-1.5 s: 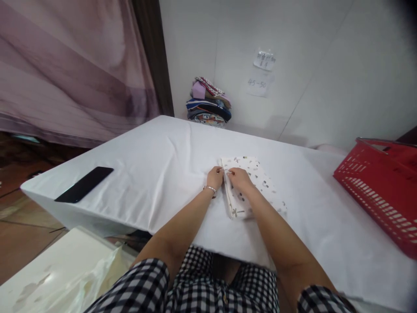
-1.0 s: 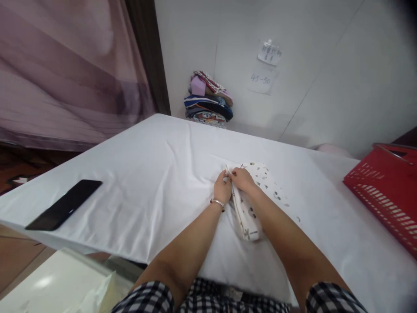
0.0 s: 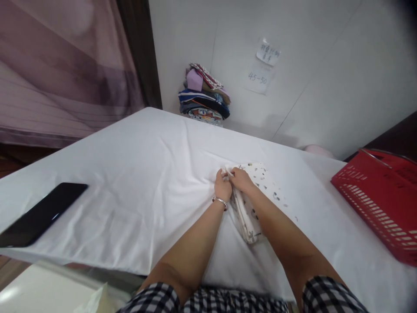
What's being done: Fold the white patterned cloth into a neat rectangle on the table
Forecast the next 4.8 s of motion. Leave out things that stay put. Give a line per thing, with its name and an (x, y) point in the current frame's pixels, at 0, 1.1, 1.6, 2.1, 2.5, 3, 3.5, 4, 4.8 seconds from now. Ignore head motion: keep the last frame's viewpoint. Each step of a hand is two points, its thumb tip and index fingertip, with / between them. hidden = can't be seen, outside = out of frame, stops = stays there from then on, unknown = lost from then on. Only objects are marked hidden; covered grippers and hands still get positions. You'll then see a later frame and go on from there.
left hand: (227, 180)/(222, 168) (226, 180)/(222, 170) (226, 180)/(221, 170) (229, 180)/(224, 168) (231, 180)/(224, 168) (232, 176)/(226, 167) (238, 177)/(228, 167) (232, 171)/(230, 167) (226, 182)/(228, 171)
right hand: (232, 177)/(231, 175) (229, 179)/(232, 175) (232, 177)/(231, 173) (230, 178)/(233, 173) (234, 174)/(234, 170) (232, 191)/(231, 181) (240, 241)/(235, 225) (238, 246)/(231, 233) (266, 225)/(262, 213)

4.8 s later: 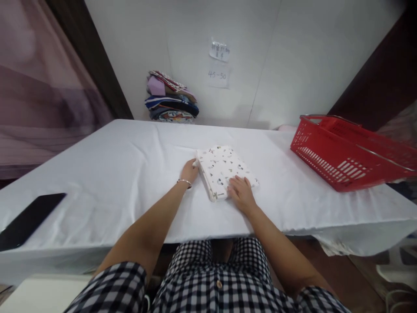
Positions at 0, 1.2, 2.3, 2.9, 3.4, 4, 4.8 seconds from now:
white patterned cloth: (225, 171) (226, 175) (223, 189) (218, 187) (218, 186) (219, 187) (221, 187)
left hand: (197, 167)/(197, 158) (208, 191)/(219, 181) (189, 157)/(197, 137) (199, 162)/(194, 157) (199, 161)/(194, 160) (194, 160)/(191, 161) (188, 182)/(184, 187)
right hand: (229, 189)/(226, 182) (250, 191)/(253, 179) (270, 170)/(270, 169) (239, 165)/(241, 164) (239, 164)/(241, 166) (241, 166)/(244, 162) (241, 168)/(242, 163)

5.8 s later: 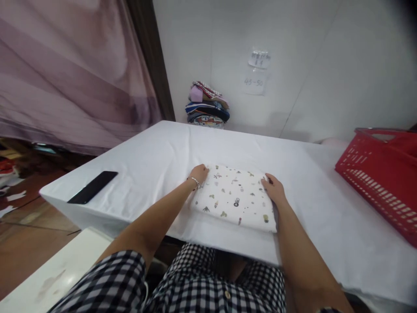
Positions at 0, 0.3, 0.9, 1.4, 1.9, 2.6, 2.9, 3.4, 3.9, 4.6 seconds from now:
left hand: (209, 168)/(207, 171) (212, 167)/(208, 168) (213, 168)/(209, 167) (226, 178)/(223, 168) (225, 180)/(223, 171) (204, 188)/(199, 185) (203, 193)/(198, 187) (200, 197)/(196, 198) (201, 191)/(196, 198) (207, 181)/(203, 187)
right hand: (263, 180)/(265, 175) (263, 180)/(265, 174) (263, 180)/(265, 174) (264, 178)/(266, 171) (264, 179)/(265, 174) (275, 208)/(273, 214) (271, 216)/(273, 212) (272, 219)/(277, 210) (272, 219)/(274, 212) (272, 219)/(274, 213)

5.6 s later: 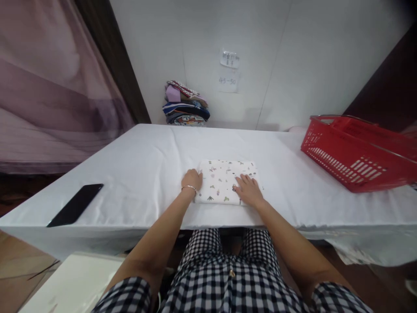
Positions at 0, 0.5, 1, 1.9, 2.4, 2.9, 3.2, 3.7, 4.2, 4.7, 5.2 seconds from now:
white patterned cloth: (228, 182) (227, 181) (229, 180) (229, 180) (227, 181) (233, 175) (235, 175) (237, 174) (235, 175) stops
left hand: (202, 173)/(199, 173) (215, 178)/(210, 169) (223, 170)/(216, 161) (223, 168)/(215, 160) (206, 167)/(199, 163) (214, 176)/(209, 175) (208, 177)/(203, 175) (205, 169)/(205, 171) (203, 169)/(202, 169) (220, 177)/(220, 171) (227, 201)/(231, 188)
right hand: (235, 187)/(236, 178) (235, 172)/(238, 164) (239, 169)/(244, 162) (237, 168)/(242, 161) (252, 187)/(252, 179) (265, 176)/(262, 170) (237, 192)/(234, 186) (219, 205)/(217, 192) (219, 205)/(213, 194) (234, 200)/(233, 186) (268, 186)/(261, 176)

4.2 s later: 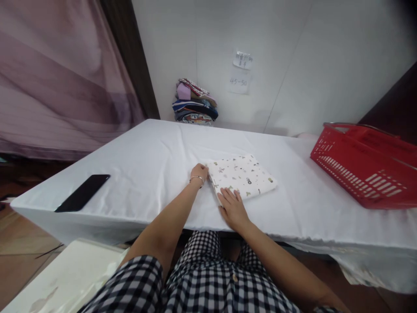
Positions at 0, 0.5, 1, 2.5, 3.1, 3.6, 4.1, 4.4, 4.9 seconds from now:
left hand: (208, 168)/(206, 168) (224, 178)/(224, 171) (230, 203)/(235, 190) (214, 167)/(207, 163) (213, 172)/(206, 164) (217, 190)/(219, 187) (223, 190)/(224, 186) (222, 188)/(224, 187) (224, 186)/(225, 189)
right hand: (221, 207)/(216, 194) (237, 203)/(237, 188) (274, 192)/(267, 181) (258, 170)/(261, 167) (258, 176)/(261, 170) (257, 196)/(253, 192) (255, 191)/(251, 190) stops

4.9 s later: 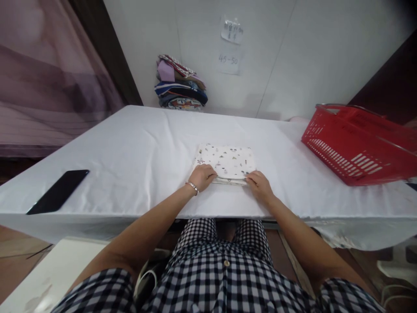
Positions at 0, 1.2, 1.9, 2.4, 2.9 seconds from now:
left hand: (216, 175)/(217, 177) (201, 163)/(197, 163) (212, 162)/(207, 154) (212, 162)/(207, 153) (215, 154)/(208, 147)
right hand: (248, 179)/(244, 179) (234, 185)/(231, 175) (232, 187)/(230, 177) (237, 159)/(240, 153) (237, 160)/(240, 154)

